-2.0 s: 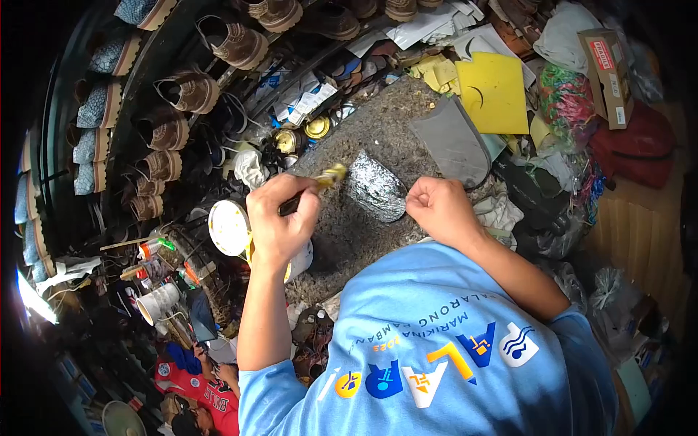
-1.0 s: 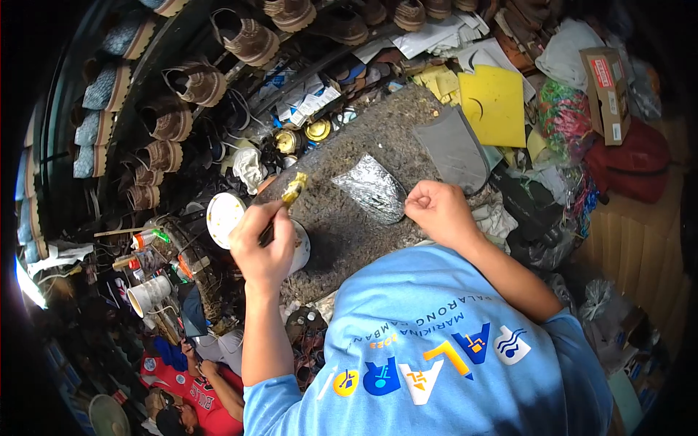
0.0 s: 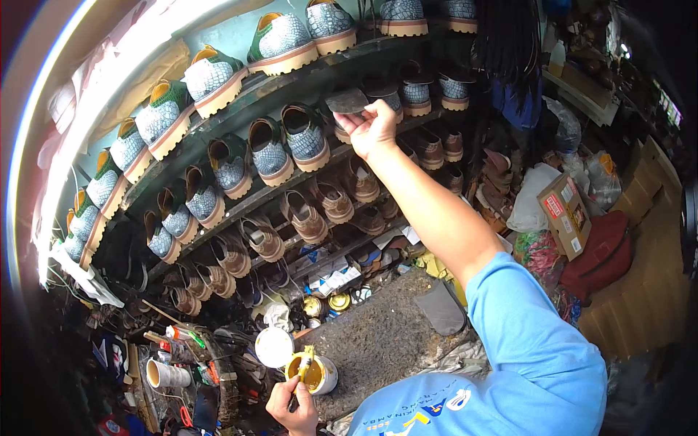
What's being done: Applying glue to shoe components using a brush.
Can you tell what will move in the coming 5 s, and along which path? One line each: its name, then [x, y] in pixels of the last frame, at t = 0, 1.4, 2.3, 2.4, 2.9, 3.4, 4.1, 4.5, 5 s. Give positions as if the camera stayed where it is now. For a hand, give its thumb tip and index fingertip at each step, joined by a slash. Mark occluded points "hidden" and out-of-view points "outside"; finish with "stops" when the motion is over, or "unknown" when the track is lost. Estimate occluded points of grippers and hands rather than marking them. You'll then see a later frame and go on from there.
yellow-handled glue brush: [302, 372] [287, 379] [215, 379] [213, 380] [279, 401] [271, 358] [375, 343] [390, 345] [370, 328]
gray heel pad piece: [441, 308] [442, 304] [444, 306] [443, 307] [416, 312] [384, 336] stops
left hand: [299, 384]/[297, 381] [284, 373]/[284, 377] [188, 380]/[203, 380] [188, 383]/[204, 387] [246, 393]/[258, 398] [229, 379]/[243, 359] [377, 348]/[376, 347] [388, 348]/[386, 348] [367, 324]/[363, 326]
right hand: [367, 101]/[352, 98] [445, 319]/[457, 283] [447, 328]/[462, 300] [449, 322]/[461, 300] [436, 313]/[434, 304] [400, 342]/[404, 331] [411, 366]/[409, 357] stops

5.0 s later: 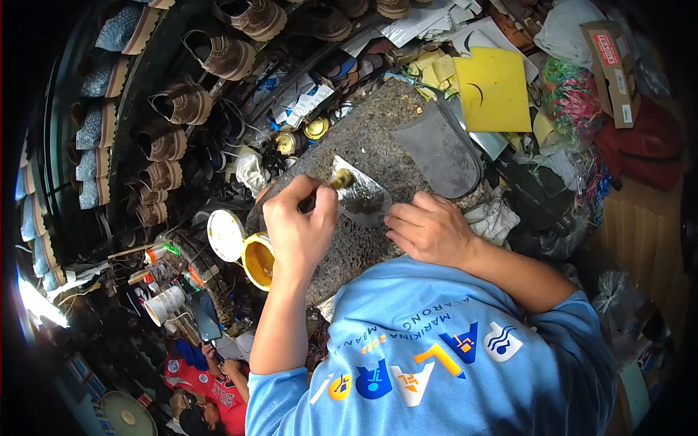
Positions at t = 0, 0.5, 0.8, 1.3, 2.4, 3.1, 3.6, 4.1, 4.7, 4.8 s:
yellow-handled glue brush: [327, 189] [329, 187] [329, 212] [334, 231] [364, 228] [335, 235] [342, 210] [334, 237] [322, 232] [338, 233]
left hand: [320, 186]/[318, 186] [322, 184]/[321, 182] [316, 209]/[317, 210] [316, 220]/[318, 229] [359, 236]/[360, 232] [308, 250]/[316, 242] [333, 222]/[336, 215] [332, 248]/[334, 242] [325, 242]/[327, 235] [335, 244]/[336, 238]
right hand: [395, 237]/[392, 223] [395, 238]/[394, 226] [395, 237]/[393, 224] [397, 236]/[394, 222] [411, 237]/[416, 228] [394, 205]/[393, 214] [390, 202]/[395, 203] unknown

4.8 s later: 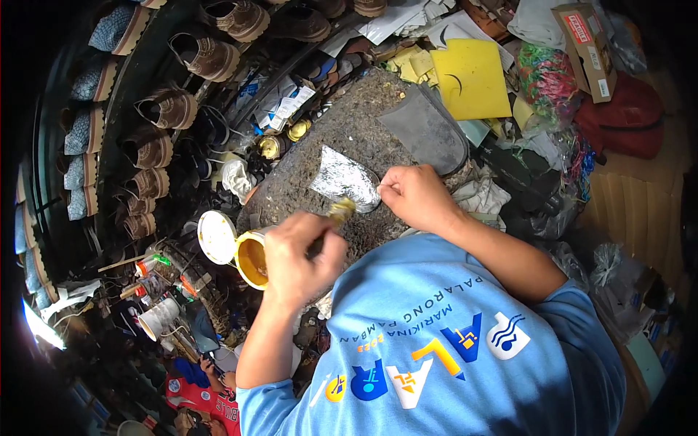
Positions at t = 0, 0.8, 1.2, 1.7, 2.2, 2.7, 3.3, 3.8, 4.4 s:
yellow-handled glue brush: [332, 220] [279, 201] [337, 198] [303, 239] [259, 278] [261, 279] [240, 285] [242, 265] [211, 300]
gray heel pad piece: [347, 180] [345, 180] [343, 177] [346, 182] [315, 127] hidden hidden hidden hidden
left hand: [329, 232]/[330, 226] [282, 209]/[283, 204] [333, 209]/[336, 205] [294, 256]/[295, 248] [254, 299]/[253, 288] [261, 297]/[258, 289] [239, 302]/[227, 293] [218, 272]/[231, 276] [191, 308]/[196, 311]
right hand: [382, 188]/[384, 190] [383, 188]/[388, 190] [383, 188]/[387, 189] [386, 191]/[390, 194] [377, 111]/[353, 100] unknown

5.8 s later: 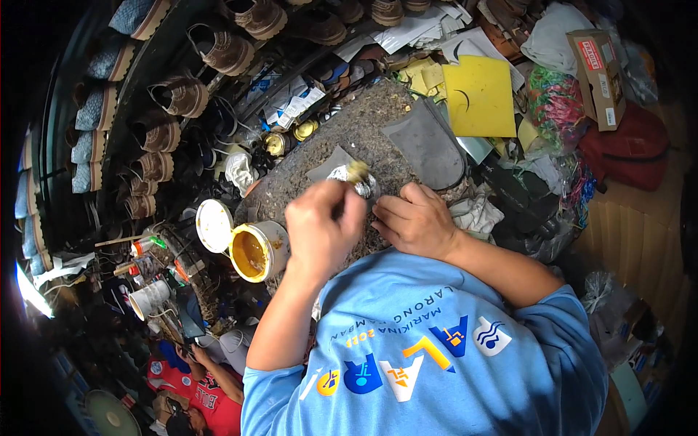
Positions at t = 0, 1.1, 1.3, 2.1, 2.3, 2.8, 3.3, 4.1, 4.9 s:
yellow-handled glue brush: [347, 184] [319, 166] [324, 180] [290, 183] [321, 207] [315, 175] [343, 200] [328, 220] [339, 210]
left hand: [346, 193]/[344, 190] [315, 173]/[314, 174] [308, 177]/[310, 178] [276, 188]/[283, 193] [309, 207]/[312, 211] [312, 182]/[314, 177] [338, 208]/[339, 201] [304, 232]/[312, 222] [330, 221]/[334, 212]
right hand: [381, 224]/[381, 212] [379, 225]/[382, 219] [379, 226]/[379, 216] [380, 224]/[381, 215] [381, 222]/[381, 215] [382, 221]/[379, 211] [390, 224]/[394, 220] [377, 200]/[377, 204] [381, 194]/[382, 198]

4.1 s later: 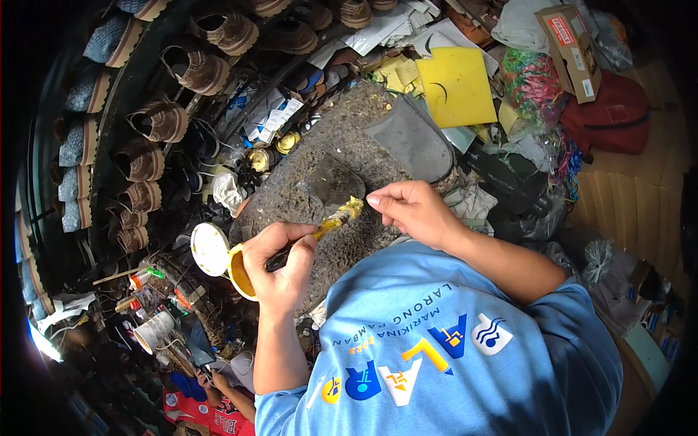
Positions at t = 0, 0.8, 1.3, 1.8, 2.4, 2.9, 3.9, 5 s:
yellow-handled glue brush: [325, 227] [334, 216] [317, 226] [309, 220] [332, 231] [321, 223] [303, 169] [281, 266]
gray heel pad piece: [333, 182] [334, 186] [339, 187] [339, 186] [340, 186] [335, 187] [338, 188] [326, 204]
left hand: [303, 243]/[309, 231] [327, 228]/[330, 218] [313, 237]/[313, 229] [305, 233]/[307, 224] [327, 247]/[331, 241] [311, 239]/[315, 231] [302, 170]/[300, 168] [281, 290]/[279, 272]
right hand: [371, 201]/[371, 205] [374, 194]/[375, 198] [371, 194]/[374, 199] [367, 197]/[374, 197] [368, 198]/[374, 197] [374, 194]/[375, 198] [376, 196]/[377, 200] [398, 173]/[360, 177]

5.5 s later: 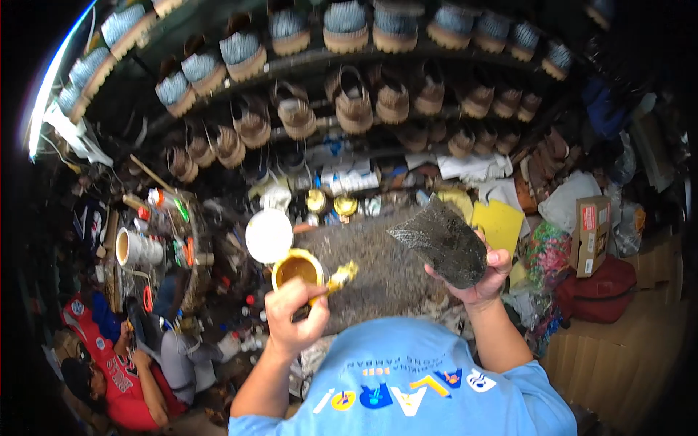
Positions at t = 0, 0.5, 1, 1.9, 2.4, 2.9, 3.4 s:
yellow-handled glue brush: [328, 287] [311, 293] [295, 293] [267, 281] [242, 286] [215, 291] [366, 265]
gray heel pad piece: [442, 242] [356, 16] [336, 4] hidden hidden hidden hidden
gray heel pad piece: hidden hidden hidden [459, 256] [465, 257] [459, 260] [398, 259]
left hand: [320, 301]/[322, 291] [305, 304]/[305, 299] [287, 305]/[287, 299] [257, 276]/[257, 282] [214, 273]/[221, 285] [183, 275]/[197, 282] [349, 274]/[355, 267]
right hand: [496, 257]/[473, 244] [406, 31]/[371, 15] [353, 2]/[357, 6] [451, 253]/[467, 223] [463, 274]/[484, 251] [474, 262]/[481, 256] [410, 273]/[418, 270]

